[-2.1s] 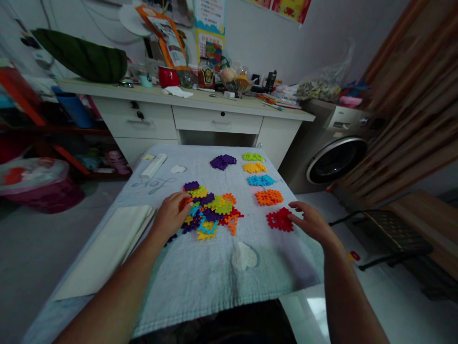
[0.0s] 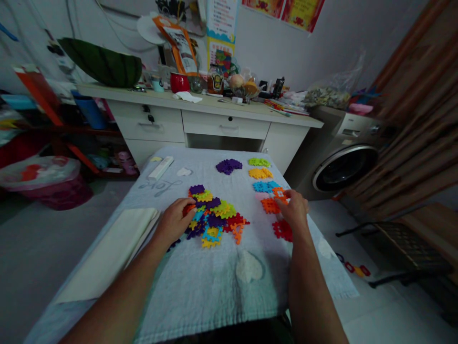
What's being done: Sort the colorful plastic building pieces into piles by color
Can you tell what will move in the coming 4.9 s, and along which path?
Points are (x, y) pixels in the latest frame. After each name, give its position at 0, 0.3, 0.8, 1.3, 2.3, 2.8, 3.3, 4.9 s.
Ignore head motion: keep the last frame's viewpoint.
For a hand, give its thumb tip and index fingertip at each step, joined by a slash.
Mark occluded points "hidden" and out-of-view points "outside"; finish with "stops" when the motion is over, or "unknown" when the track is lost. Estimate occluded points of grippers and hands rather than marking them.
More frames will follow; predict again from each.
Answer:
lime green gear piece: (224, 208) (224, 208) (224, 208) (223, 209) (264, 160) (261, 159) (259, 159) hidden
purple square piece: (197, 190) (197, 190) (197, 190) (197, 190) (197, 190) (197, 190) (197, 190) (221, 163)
right hand: (277, 198)/(282, 194) (286, 200)/(291, 199) (235, 217)/(235, 209) (234, 217)/(233, 217) (268, 162)/(270, 163) unknown

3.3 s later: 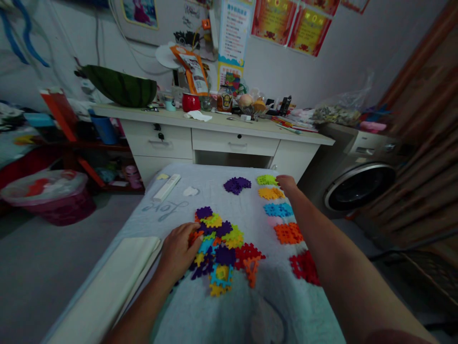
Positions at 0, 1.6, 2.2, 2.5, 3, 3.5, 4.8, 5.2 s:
purple square piece: (205, 212) (231, 184) (230, 185) (230, 185) hidden hidden hidden hidden
purple gear piece: (223, 228) (223, 228) (225, 228) (227, 229) (232, 185) stops
lime green toothed piece: (213, 220) (213, 220) (213, 220) (213, 220) (213, 220) (213, 220) (269, 179) (263, 178)
right hand: (274, 178)/(274, 177) (233, 191)/(232, 186) (231, 236)/(226, 227) (233, 236)/(229, 225) (234, 193)/(237, 189) (237, 192)/(232, 190) (270, 181)/(273, 181) (265, 181)/(265, 178)

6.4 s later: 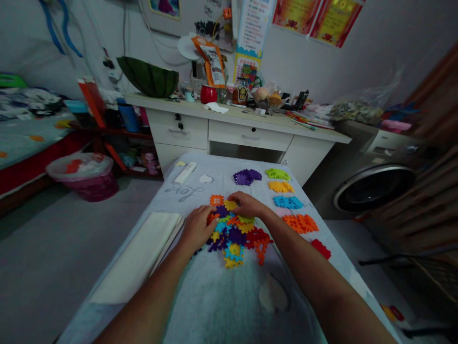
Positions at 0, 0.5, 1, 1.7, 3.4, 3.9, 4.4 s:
yellow plastic piece: (230, 204) (277, 185) (280, 186) (286, 188) hidden hidden hidden
lime green round piece: (245, 220) (245, 220) (245, 220) (249, 216) (284, 173) stops
right hand: (235, 212)/(228, 202) (276, 187)/(279, 184) unknown

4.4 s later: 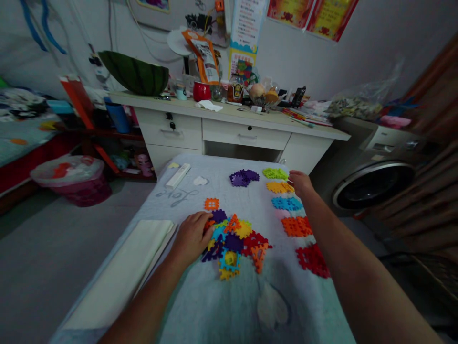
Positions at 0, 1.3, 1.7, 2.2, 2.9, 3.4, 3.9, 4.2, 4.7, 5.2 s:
orange triangle piece: (233, 225) (285, 206) (287, 228) hidden hidden hidden hidden hidden hidden hidden
red triangle piece: (255, 240) (255, 240) (255, 240) (255, 240) (265, 226) (304, 256) (304, 258) hidden hidden hidden
orange triangle piece: (258, 258) (258, 258) (258, 258) (258, 258) (258, 258) (258, 258) (258, 258) (258, 258) (264, 256) (290, 228)
right hand: (285, 174)/(286, 174) (289, 204)/(288, 202) (291, 225)/(290, 227) (272, 231)/(269, 226) (273, 229)/(269, 229) (314, 253)/(312, 254) (312, 256)/(311, 255) (291, 259)/(291, 257) (266, 268)/(264, 255) (303, 233)/(296, 224)

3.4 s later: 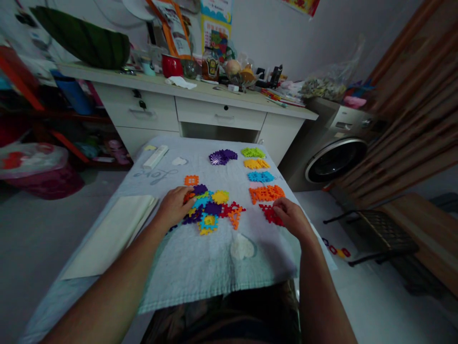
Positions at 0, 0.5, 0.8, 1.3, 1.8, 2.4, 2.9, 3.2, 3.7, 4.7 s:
orange triangle piece: (235, 218) (235, 218) (235, 218) (238, 216) (260, 194) (260, 194) (260, 193) (260, 193) hidden hidden
red triangle piece: (237, 208) (237, 208) (237, 208) (237, 208) (237, 208) (237, 208) (235, 207) (236, 208) (252, 202) (272, 215)
right hand: (275, 207)/(273, 209) (275, 211)/(275, 212) (257, 214)/(258, 214) (238, 223)/(237, 215) (269, 196)/(265, 190) (270, 194)/(265, 190) (243, 212)/(238, 204) (246, 212)/(239, 210) (262, 207)/(257, 206) (281, 218)/(278, 222)

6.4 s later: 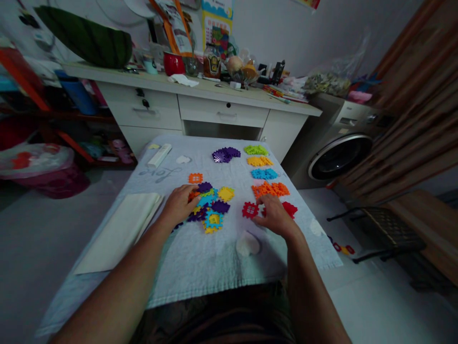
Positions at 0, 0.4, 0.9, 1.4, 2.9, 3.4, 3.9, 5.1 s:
red square piece: (250, 210) (286, 211) (281, 211) (287, 211) hidden hidden hidden hidden
yellow round piece: (226, 193) (226, 193) (226, 193) (226, 193) hidden (254, 161) stops
lime green square piece: hidden hidden hidden hidden (226, 192) (226, 192) (230, 182) (252, 147)
right hand: (256, 216)/(257, 207) (285, 220)/(286, 209) (276, 212)/(277, 206) (242, 204)/(240, 196) unknown

